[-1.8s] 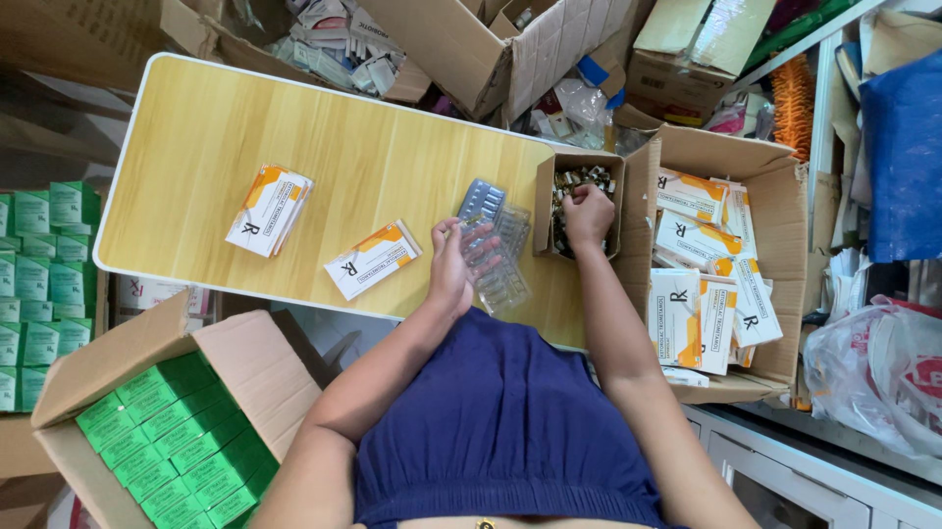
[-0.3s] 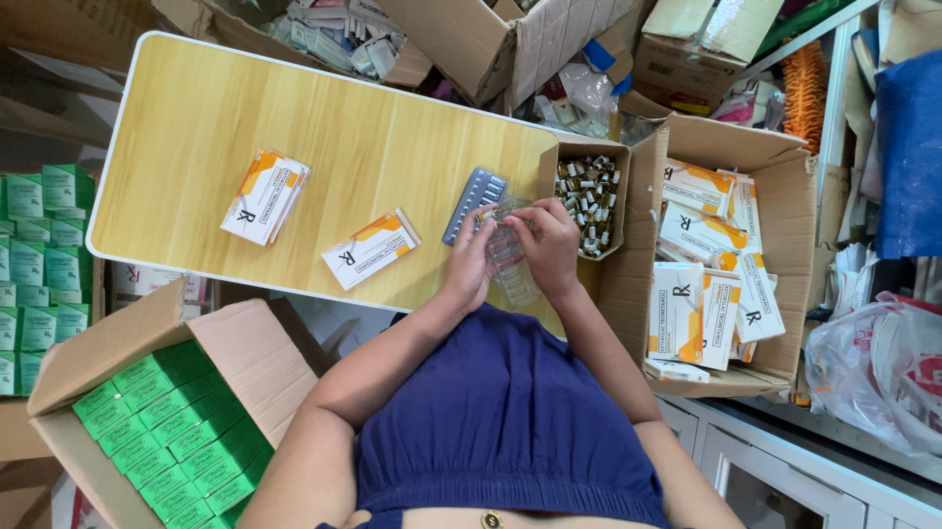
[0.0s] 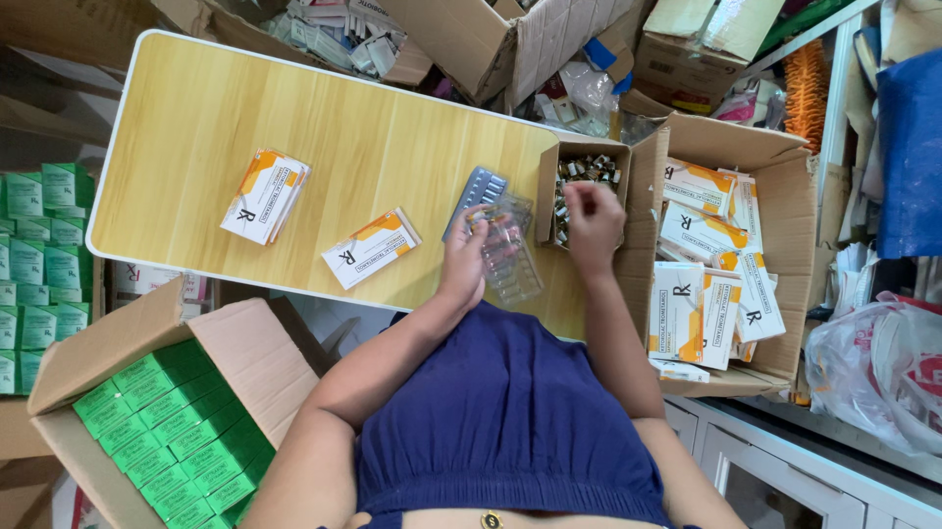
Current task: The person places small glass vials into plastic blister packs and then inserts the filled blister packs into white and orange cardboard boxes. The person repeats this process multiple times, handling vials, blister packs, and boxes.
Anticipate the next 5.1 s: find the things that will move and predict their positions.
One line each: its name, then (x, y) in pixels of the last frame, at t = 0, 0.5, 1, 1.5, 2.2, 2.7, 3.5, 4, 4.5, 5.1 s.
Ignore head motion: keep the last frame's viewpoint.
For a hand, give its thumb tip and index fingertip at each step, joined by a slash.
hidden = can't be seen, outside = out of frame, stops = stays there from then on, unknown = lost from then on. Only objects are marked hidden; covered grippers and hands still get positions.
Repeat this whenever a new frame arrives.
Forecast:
left hand: (482, 221)/(486, 208) (464, 219)/(468, 211) (472, 219)/(484, 205) (483, 231)/(481, 204) (476, 227)/(474, 203) (488, 230)/(483, 199) (493, 236)/(485, 205) (486, 233)/(483, 205) (483, 229)/(479, 200) (494, 242)/(476, 200)
right hand: (567, 191)/(569, 189) (567, 214)/(563, 209) (500, 234)/(498, 225) (569, 197)/(571, 188) (565, 208)/(568, 203) (509, 237)/(505, 230) (560, 237)/(560, 231) (557, 231)/(555, 222) (534, 233)/(530, 224) (575, 220)/(575, 214)

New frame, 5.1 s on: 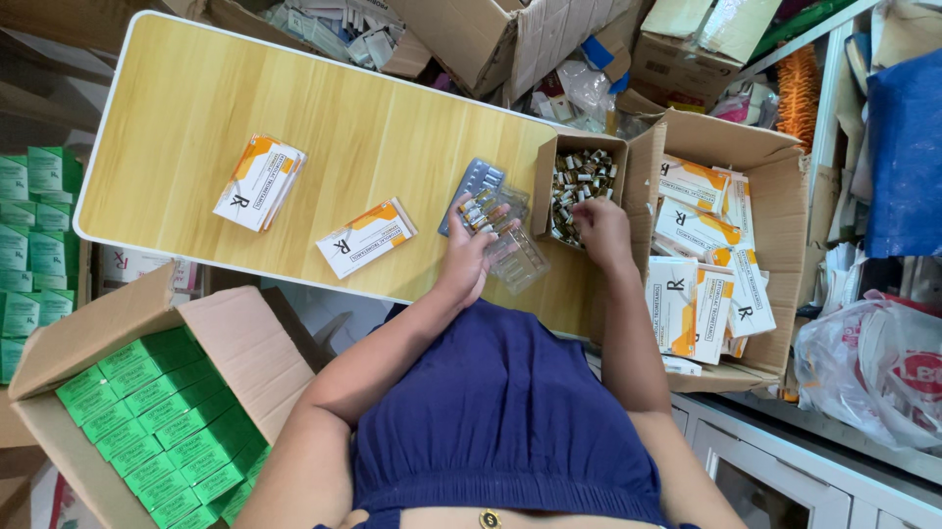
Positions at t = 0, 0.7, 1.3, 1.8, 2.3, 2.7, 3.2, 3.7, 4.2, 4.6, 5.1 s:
clear plastic blister tray: (502, 240) (501, 240) (499, 234) (493, 236) (498, 239) (500, 234) (496, 231) (493, 234) (489, 214) (491, 214) (489, 222)
small glass vial: (471, 203) (470, 204) (474, 203) (463, 203) (468, 205) (472, 202) (473, 200) (466, 201) (466, 183) (466, 183) (459, 186)
small glass vial: (475, 212) (474, 211) (479, 210) (468, 211) (472, 214) (476, 211) (478, 209) (470, 210) (470, 194) (471, 193) (463, 196)
small glass vial: (480, 220) (479, 220) (483, 218) (474, 220) (478, 221) (482, 218) (482, 218) (476, 219) (475, 202) stops
small glass vial: (487, 229) (486, 229) (489, 225) (480, 227) (484, 229) (488, 227) (487, 228) (481, 228) (479, 211) stops
small glass vial: hidden hidden (499, 237) (486, 235) (490, 236) (493, 236) (493, 237) (487, 236) (485, 220) stops
small glass vial: hidden hidden hidden hidden hidden (518, 231) (503, 247) (494, 244) (491, 229) stops
left hand: (491, 236)/(474, 194) (488, 234)/(473, 193) (489, 230)/(474, 191) (494, 244)/(465, 190) (492, 241)/(472, 196) (491, 236)/(466, 185) (504, 252)/(465, 188) (498, 251)/(466, 197) (492, 245)/(464, 185) stops
right hand: (573, 216)/(573, 210) (563, 223)/(570, 219) (512, 242)/(516, 230) (578, 202)/(585, 196) (555, 212)/(565, 209) (537, 238)/(533, 226) (511, 263)/(509, 245) (562, 205)/(562, 194) (520, 249)/(523, 237) (521, 249)/(515, 223) (567, 216)/(572, 209)

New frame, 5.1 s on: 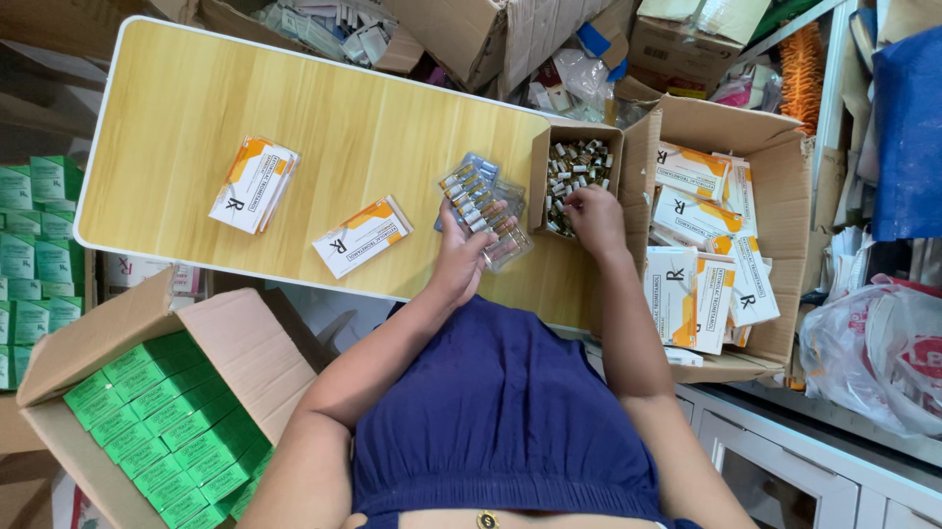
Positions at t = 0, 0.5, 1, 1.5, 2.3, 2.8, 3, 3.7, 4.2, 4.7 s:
small glass vial: hidden hidden hidden hidden hidden hidden hidden (551, 221) (554, 220) (501, 237)
right hand: (565, 208)/(569, 202) (557, 193)/(565, 188) (499, 239)/(513, 219) (564, 196)/(570, 184) (552, 223)/(551, 219) (551, 220)/(549, 217) (548, 223)/(548, 216) (557, 221)/(554, 212) (564, 226)/(563, 215) (500, 254)/(506, 245)

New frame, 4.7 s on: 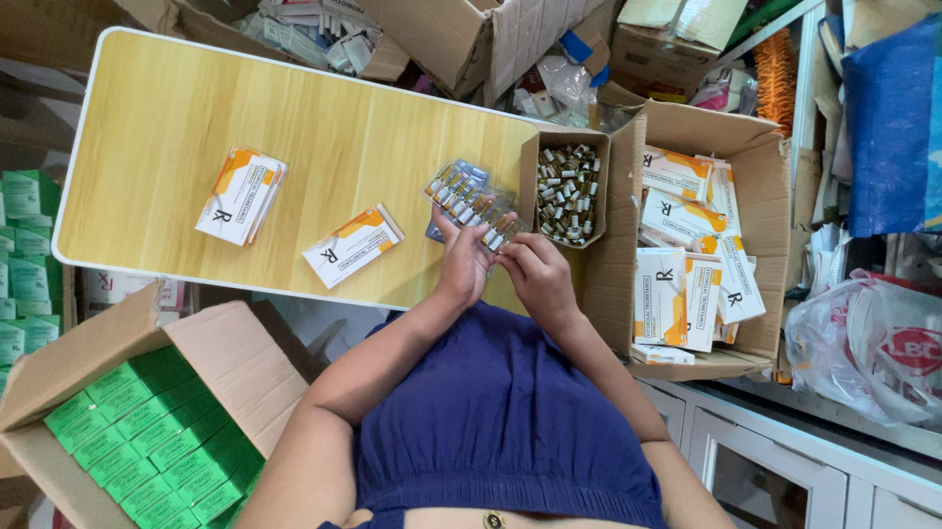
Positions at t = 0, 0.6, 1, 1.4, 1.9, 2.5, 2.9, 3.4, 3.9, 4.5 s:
clear plastic blister tray: (475, 210) (407, 223) (399, 230) (346, 232) (294, 247) (220, 243) (103, 237) stops
white and orange Rx box: (353, 245) (353, 245) (353, 245) (315, 225) (277, 216) (303, 236) (315, 262) (297, 262) (255, 250) (261, 244)
folded paper leaflet: hidden hidden hidden hidden hidden hidden hidden (358, 254) (395, 186) (373, 228)
left hand: (481, 228)/(444, 189) (439, 217)/(419, 194) (446, 244)/(422, 207) (338, 246)/(316, 195) (307, 247)/(282, 205) (323, 262)/(299, 246) (338, 285)/(365, 267) (317, 291)/(334, 244) (333, 235)/(300, 195) (341, 215)/(351, 229)
right hand: (498, 258)/(504, 248) (464, 270)/(475, 241) (450, 264)/(466, 214) (416, 270)/(432, 223) (371, 270)/(375, 217) (333, 248)/(319, 226) (369, 280)/(375, 272) (375, 258)/(371, 255) (425, 186)/(425, 185) (387, 215)/(393, 219)

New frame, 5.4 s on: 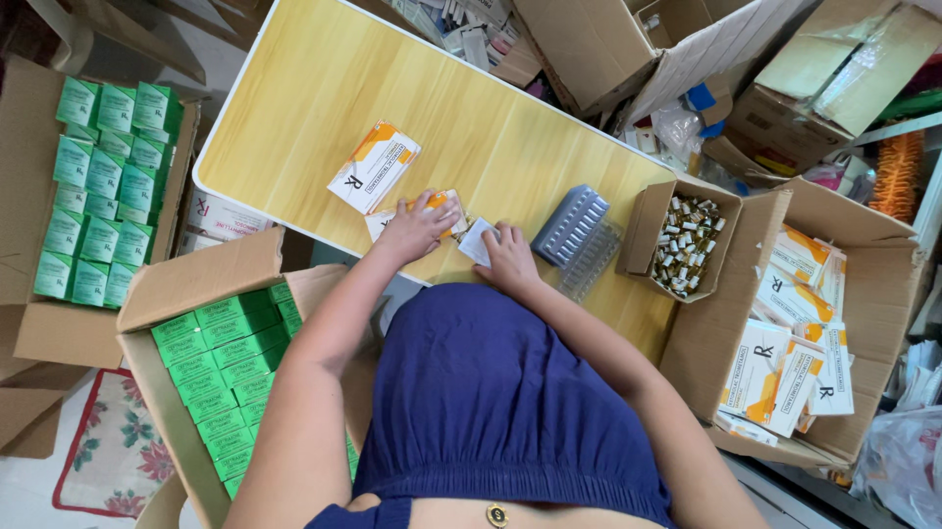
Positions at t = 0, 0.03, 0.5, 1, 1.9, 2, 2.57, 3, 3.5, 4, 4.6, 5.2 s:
clear plastic blister tray: (468, 234) (468, 233) (477, 221) (467, 231) (465, 237) (467, 238) (476, 264) hidden hidden hidden hidden hidden
white and orange Rx box: (415, 219) (415, 219) (401, 232) (406, 237) (408, 239) (409, 239) (432, 254) (442, 253) (452, 249) (473, 228) (497, 231) (495, 236)
folded paper leaflet: (478, 242) (478, 242) (488, 239) (485, 243) (488, 244) (492, 244) (485, 261) (493, 252) (496, 237) hidden hidden hidden
left hand: (437, 244)/(457, 215) (437, 244)/(458, 219) (425, 257)/(450, 233) (426, 258)/(452, 251) (432, 251)/(452, 260) (432, 253)/(454, 261) (455, 272)/(474, 282) (459, 269)/(487, 267) (470, 271)/(482, 226) (490, 254)/(479, 194) (515, 260)/(487, 202) (511, 251)/(487, 205)
right hand: (479, 268)/(486, 237) (480, 267)/(487, 237) (488, 258)/(499, 233) (487, 266)/(484, 232) (500, 270)/(486, 237) (501, 271)/(488, 238) (488, 281)/(476, 256) (494, 262)/(497, 232) (498, 246)/(503, 224) (500, 237)/(496, 219) (515, 229)/(515, 218) (507, 238)/(510, 230)

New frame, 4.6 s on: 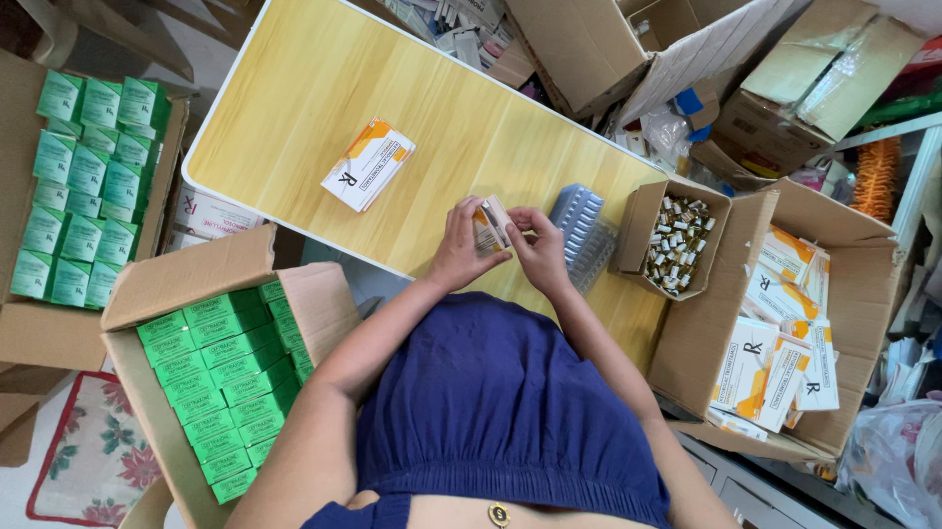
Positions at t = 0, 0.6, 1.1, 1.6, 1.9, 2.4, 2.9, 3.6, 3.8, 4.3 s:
white and orange Rx box: (490, 226) (489, 232) (488, 229) (485, 229) (486, 230) (484, 227) (481, 223) (376, 154) (377, 159) (432, 189)
white and orange Rx box: (743, 366) (743, 366) (743, 366) (743, 366) (743, 366) (743, 366) (743, 366) (743, 366) (743, 366) (766, 358)
left hand: (508, 256)/(480, 198) (504, 247)/(480, 201) (506, 247)/(480, 199) (504, 244)/(478, 199) (506, 249)/(478, 201) (506, 253)/(479, 203) (497, 255)/(490, 213) (390, 185)/(392, 125) (390, 180)/(383, 127) (540, 234)/(536, 178)
right hand: (508, 225)/(508, 214) (500, 235)/(503, 227) (502, 231)/(507, 226) (501, 236)/(505, 231) (502, 235)/(507, 233) (502, 235)/(506, 233) (496, 250)/(492, 230) (491, 254)/(492, 231) (497, 256)/(500, 226) (754, 313)/(769, 308)

